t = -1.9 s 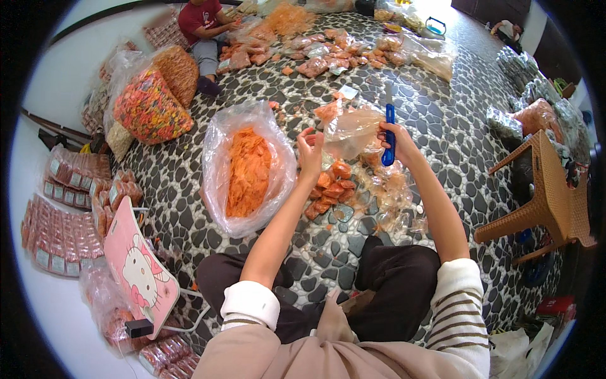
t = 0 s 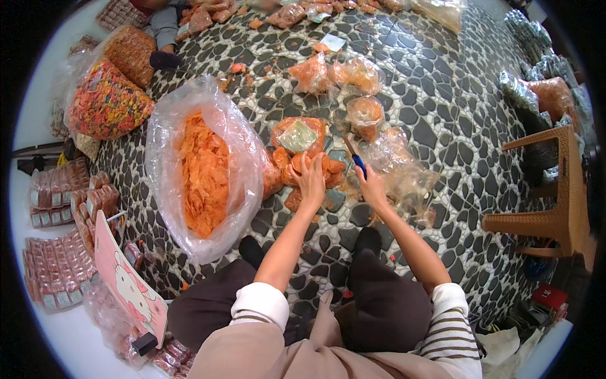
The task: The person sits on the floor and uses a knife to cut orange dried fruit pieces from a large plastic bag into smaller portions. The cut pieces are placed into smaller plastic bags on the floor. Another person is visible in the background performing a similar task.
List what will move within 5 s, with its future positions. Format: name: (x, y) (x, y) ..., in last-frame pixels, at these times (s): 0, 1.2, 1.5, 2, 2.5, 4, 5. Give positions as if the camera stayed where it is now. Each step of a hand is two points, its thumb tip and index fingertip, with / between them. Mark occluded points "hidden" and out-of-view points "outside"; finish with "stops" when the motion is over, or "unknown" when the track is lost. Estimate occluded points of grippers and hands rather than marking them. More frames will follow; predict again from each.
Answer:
blue-handled knife: (359, 163) (194, 139) (193, 127) (198, 127) (201, 141) (205, 126) (236, 108)
small packet of orange slices: (305, 165) (155, 154) (175, 155) (180, 154) (190, 161) (206, 162) (232, 135)
left hand: (323, 172)/(320, 149) (151, 157)/(156, 148) (172, 157)/(168, 146) (176, 159)/(165, 146) (193, 178)/(189, 166) (183, 158)/(191, 154) (212, 165)/(207, 163)
right hand: (359, 166)/(364, 169) (200, 152)/(211, 138) (186, 146)/(198, 143) (192, 149)/(202, 144) (204, 155)/(209, 146) (200, 145)/(211, 137) (233, 126)/(241, 123)

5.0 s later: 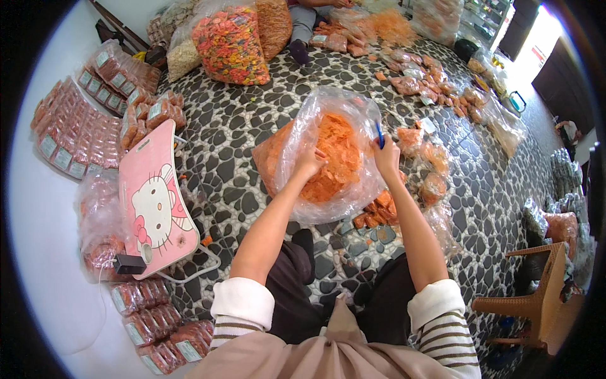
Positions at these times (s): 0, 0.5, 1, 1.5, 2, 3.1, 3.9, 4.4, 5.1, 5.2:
blue-handled knife: (380, 135) (450, 185) (425, 215) (422, 171) (368, 162) (376, 139) (356, 141) (367, 133) (364, 132) (361, 133)
small packet of orange slices: (365, 150) (434, 189) hidden hidden hidden hidden hidden hidden hidden hidden
small packet of orange slices: hidden hidden (379, 201) (404, 158) (333, 133) (355, 156) (336, 155) (343, 144) stops
left hand: (325, 160)/(321, 156) (377, 184)/(377, 183) (389, 208)/(387, 197) (405, 145)/(405, 145) (327, 119)/(327, 118) (345, 159)/(347, 151) (332, 144)/(327, 146) (330, 139)/(328, 136) stops
right hand: (371, 146)/(375, 147) (440, 186)/(443, 191) (426, 219)/(427, 222) (423, 180)/(429, 185) (371, 167)/(375, 171) (370, 146)/(375, 146) (343, 150)/(352, 137) (356, 139)/(360, 141) (353, 137)/(357, 138) (356, 136)/(361, 135)

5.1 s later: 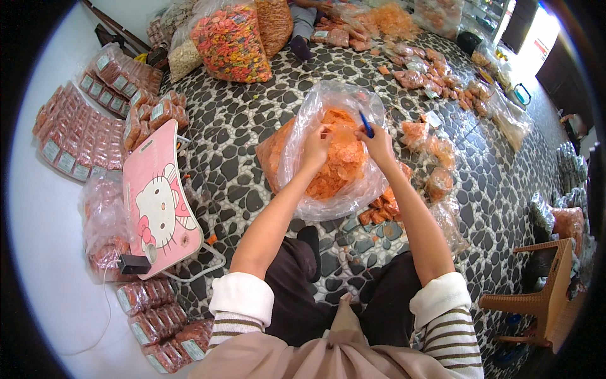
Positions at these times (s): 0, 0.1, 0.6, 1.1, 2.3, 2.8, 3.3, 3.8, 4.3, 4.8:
blue-handled knife: (367, 126) (364, 128) (419, 134) (442, 218) (357, 153) (377, 130) (374, 135) (373, 144) (371, 135) (368, 132)
small packet of orange slices: (343, 137) (345, 136) (398, 137) hidden hidden hidden hidden hidden hidden hidden
small packet of orange slices: hidden hidden hidden (406, 206) (330, 117) (348, 130) (355, 146) (349, 151) (347, 143) (346, 150)
left hand: (334, 134)/(332, 130) (335, 133)/(333, 130) (360, 143)/(355, 141) (403, 211)/(405, 203) (329, 117)/(328, 119) (351, 135)/(345, 122) (346, 151)/(351, 143) (338, 148)/(335, 144) (336, 142)/(331, 135) (337, 141)/(334, 138)
right hand: (356, 132)/(360, 133) (359, 130)/(365, 130) (411, 140)/(415, 141) (441, 223)/(443, 220) (363, 161)/(369, 160) (363, 137)/(369, 139) (369, 142)/(375, 143) (360, 145)/(364, 141) (357, 140)/(359, 140) (359, 139)/(364, 142)

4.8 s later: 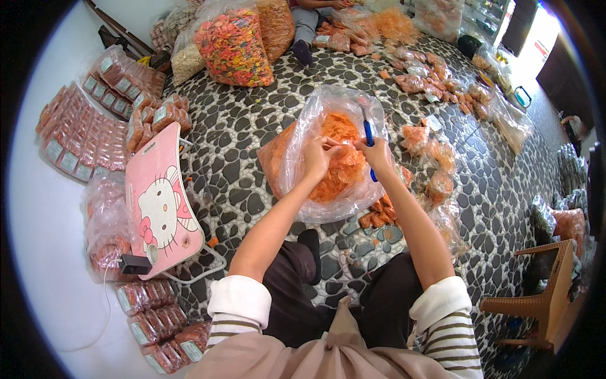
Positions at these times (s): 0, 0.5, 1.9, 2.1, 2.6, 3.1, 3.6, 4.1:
blue-handled knife: (368, 135) (364, 131) (448, 218) (431, 226) (439, 191) (381, 144) (379, 149) (375, 139)
small packet of orange slices: (347, 153) (343, 145) (439, 216) hidden hidden hidden hidden hidden
small packet of orange slices: hidden hidden hidden (392, 219) (418, 179) (356, 128) (343, 133) (361, 143)
left hand: (337, 145)/(334, 142) (337, 140)/(334, 139) (401, 220)/(403, 212) (399, 224)/(403, 214) (423, 168)/(419, 172) (354, 118)/(358, 117) (335, 120)/(342, 119) (368, 144)/(363, 134)
right hand: (360, 143)/(364, 146) (354, 140)/(358, 140) (445, 220)/(447, 220) (430, 228)/(430, 228) (438, 195)/(439, 198) (382, 152)/(392, 159) (366, 150)/(372, 152) (374, 143)/(380, 141)

